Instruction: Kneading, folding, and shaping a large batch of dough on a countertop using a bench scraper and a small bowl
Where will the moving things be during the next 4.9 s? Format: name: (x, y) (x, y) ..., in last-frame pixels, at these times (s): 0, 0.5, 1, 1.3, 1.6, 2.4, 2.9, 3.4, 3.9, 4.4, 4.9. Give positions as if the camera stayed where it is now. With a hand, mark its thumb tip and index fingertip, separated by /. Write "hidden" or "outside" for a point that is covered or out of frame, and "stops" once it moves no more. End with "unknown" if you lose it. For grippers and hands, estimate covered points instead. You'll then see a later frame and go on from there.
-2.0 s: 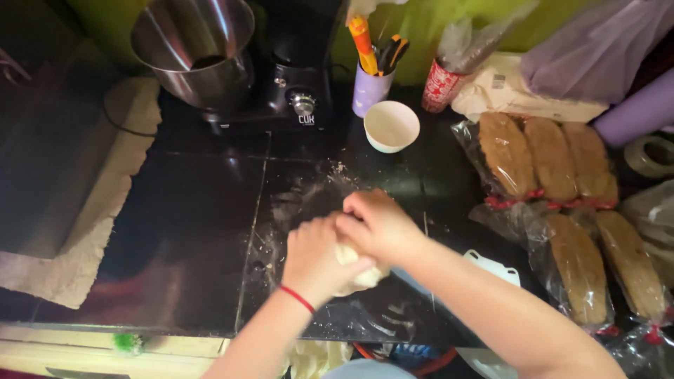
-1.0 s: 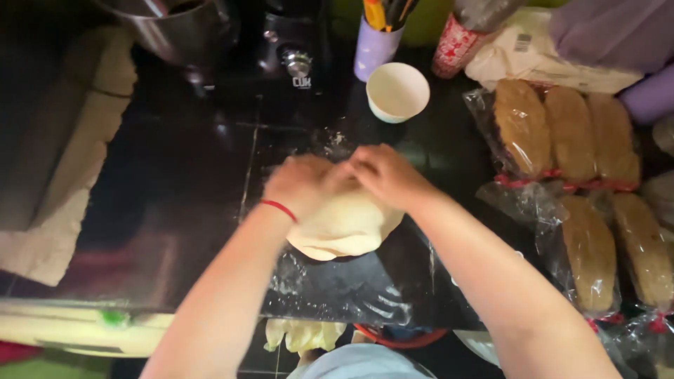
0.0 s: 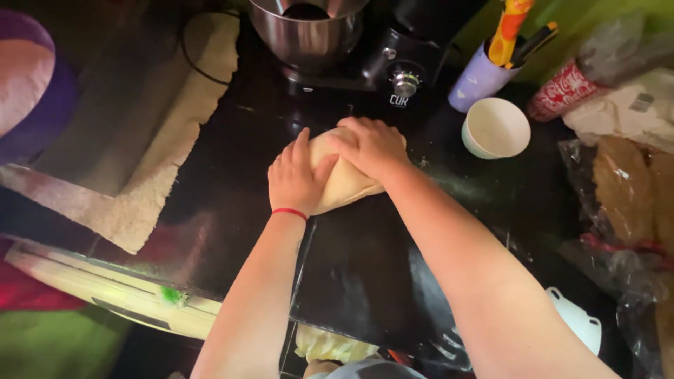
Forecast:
ball of pale dough: (339, 174) (384, 233) (396, 276) (410, 279) (445, 232) (454, 246) (440, 261) (436, 236) (449, 265) (436, 206) (436, 209)
left hand: (335, 160)/(307, 131) (379, 285)/(346, 216) (370, 337)/(368, 247) (427, 311)/(404, 261) (457, 307)/(437, 241) (457, 222)/(457, 192) (453, 302)/(467, 276) (444, 224)/(438, 171) (478, 294)/(457, 258) (445, 198)/(438, 154) (433, 149)/(430, 167)
right hand: (331, 144)/(339, 129) (410, 276)/(419, 226) (423, 302)/(425, 234) (450, 282)/(430, 240) (478, 198)/(467, 172) (490, 187)/(476, 181) (446, 309)/(447, 260) (450, 169)/(437, 181) (454, 273)/(458, 234) (433, 194)/(451, 164) (475, 158)/(452, 170)

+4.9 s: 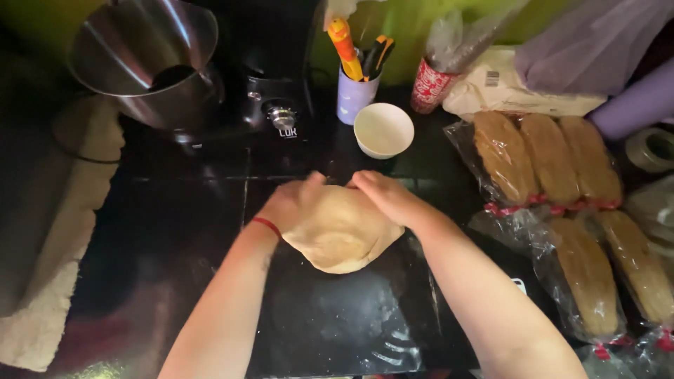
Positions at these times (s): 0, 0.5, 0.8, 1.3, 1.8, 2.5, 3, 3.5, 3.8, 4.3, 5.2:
ball of pale dough: (341, 227) (355, 290) (350, 240) (350, 252) (349, 303) (325, 278) (324, 283) (321, 306) (296, 338) (302, 240) (301, 267)
left hand: (317, 174)/(329, 188) (381, 343)/(368, 301) (366, 254)/(343, 212) (340, 297)/(331, 237) (305, 292)/(299, 267) (338, 343)/(328, 289) (346, 338)/(329, 315) (344, 296)/(324, 249) (311, 372)/(318, 346) (301, 217)/(285, 185) (317, 288)/(295, 238)
right hand: (353, 172)/(347, 185) (377, 342)/(380, 282) (355, 253)/(366, 203) (371, 303)/(371, 234) (392, 270)/(375, 245) (354, 332)/(346, 275) (346, 343)/(334, 307) (366, 275)/(358, 274) outside/(301, 328) (297, 201)/(309, 188) (306, 290)/(314, 235)

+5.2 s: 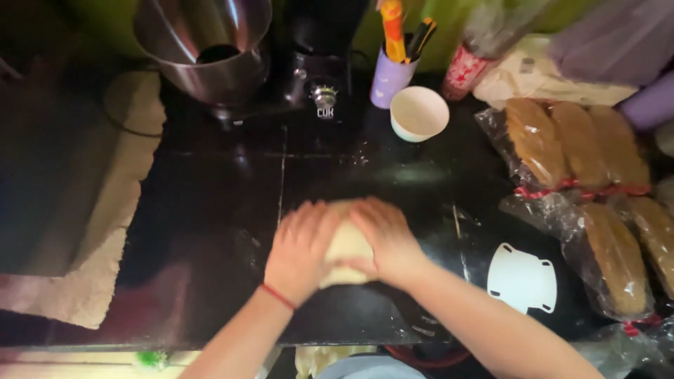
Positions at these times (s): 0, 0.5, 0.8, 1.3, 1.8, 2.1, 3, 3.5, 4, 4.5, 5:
ball of pale dough: (341, 242) (329, 208) (352, 278) (350, 295) (286, 261) stops
small white bowl: (419, 114) (419, 114) (419, 114) (419, 114) (419, 114) (419, 114) (410, 120) (396, 200) (419, 198) (480, 183) (501, 184)
left hand: (356, 262)/(337, 213) (304, 187)/(324, 175) (285, 298)/(281, 265) (296, 287)/(328, 260) (338, 327)/(311, 287) (343, 309)/(313, 262) (333, 330)/(334, 327) (318, 324)/(322, 317) (299, 308)/(297, 309) (248, 293)/(223, 267) (261, 299)/(236, 274)
right hand: (344, 265)/(352, 213) (349, 203)/(350, 172) (421, 278)/(408, 259) (393, 262)/(360, 235) (365, 293)/(350, 255) (410, 287)/(401, 277) (431, 132)/(428, 119) (420, 180)/(400, 165) (447, 178)/(423, 166) (516, 179)/(501, 162) (420, 264)/(404, 245)

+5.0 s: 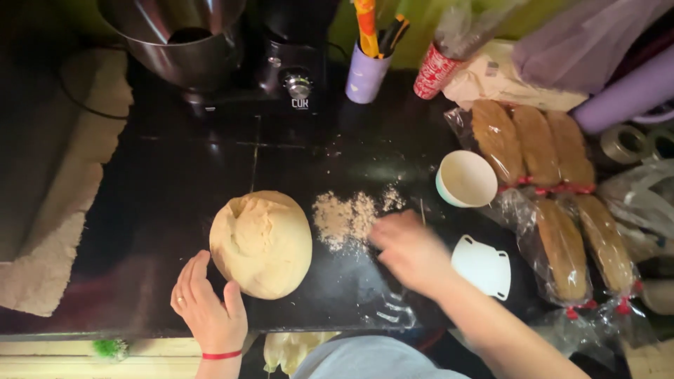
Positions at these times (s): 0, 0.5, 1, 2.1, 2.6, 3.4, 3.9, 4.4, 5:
ball of pale dough: (261, 244) (261, 244) (261, 244) (327, 223) (353, 185) (347, 226) (322, 208) (332, 211) (332, 208)
left hand: (229, 282)/(204, 257) (229, 281)/(201, 258) (227, 278)/(203, 257) (240, 231)/(276, 189) (286, 185)/(283, 169) (306, 244)/(305, 242) (368, 227)/(328, 179) (328, 251)/(319, 210) (354, 236)/(333, 224)
right hand: (388, 252)/(374, 234) (341, 193)/(343, 156) (311, 240)/(298, 209) (322, 287)/(314, 250) (375, 200)/(383, 165) (357, 178)/(343, 170) (379, 200)/(369, 184) (350, 264)/(349, 218) (454, 280)/(451, 273)

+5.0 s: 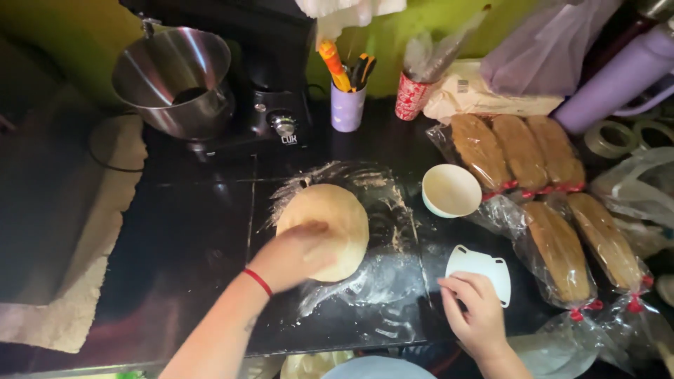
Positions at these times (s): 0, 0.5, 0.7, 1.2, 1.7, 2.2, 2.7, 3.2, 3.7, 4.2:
small white bowl: (451, 191) (451, 191) (451, 191) (425, 187) (356, 198) (344, 187) (433, 213) (499, 291) (499, 312) (507, 323)
left hand: (340, 256)/(323, 247) (333, 207)/(327, 196) (326, 241)/(320, 203) (245, 290)/(256, 271) (252, 290)/(252, 274) (255, 292)/(254, 275) (329, 275)/(317, 233) (376, 262)/(378, 249) (366, 218)/(346, 183) (345, 284)/(326, 235)
right hand: (445, 290)/(440, 283) (468, 289)/(464, 286) (488, 244)/(487, 238) (449, 197)/(443, 192) (377, 168)/(366, 161) (370, 164)/(355, 159) (459, 212)/(458, 198) (527, 294)/(527, 275) (529, 311)/(526, 291) (536, 317)/(531, 296)

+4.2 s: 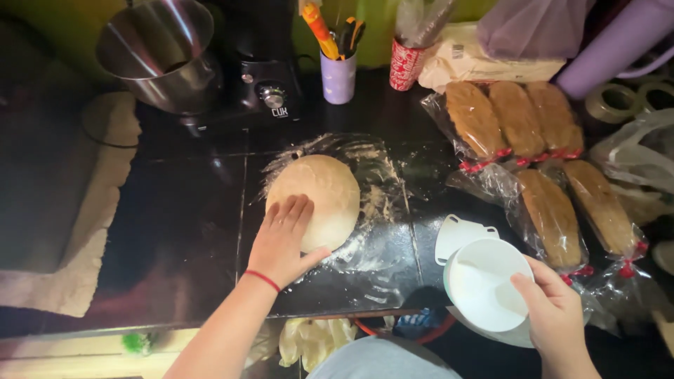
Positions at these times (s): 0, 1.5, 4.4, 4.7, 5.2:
small white bowl: (488, 284) (511, 291) (183, 192) stops
left hand: (330, 249)/(311, 202) (271, 197)/(330, 183) (329, 203)/(321, 160) (319, 227)/(310, 215) (323, 221)/(322, 209)
right hand: (516, 278)/(512, 258) (533, 283)/(531, 263) (318, 153)/(313, 154) (285, 213)/(287, 217) (284, 211)/(313, 232)

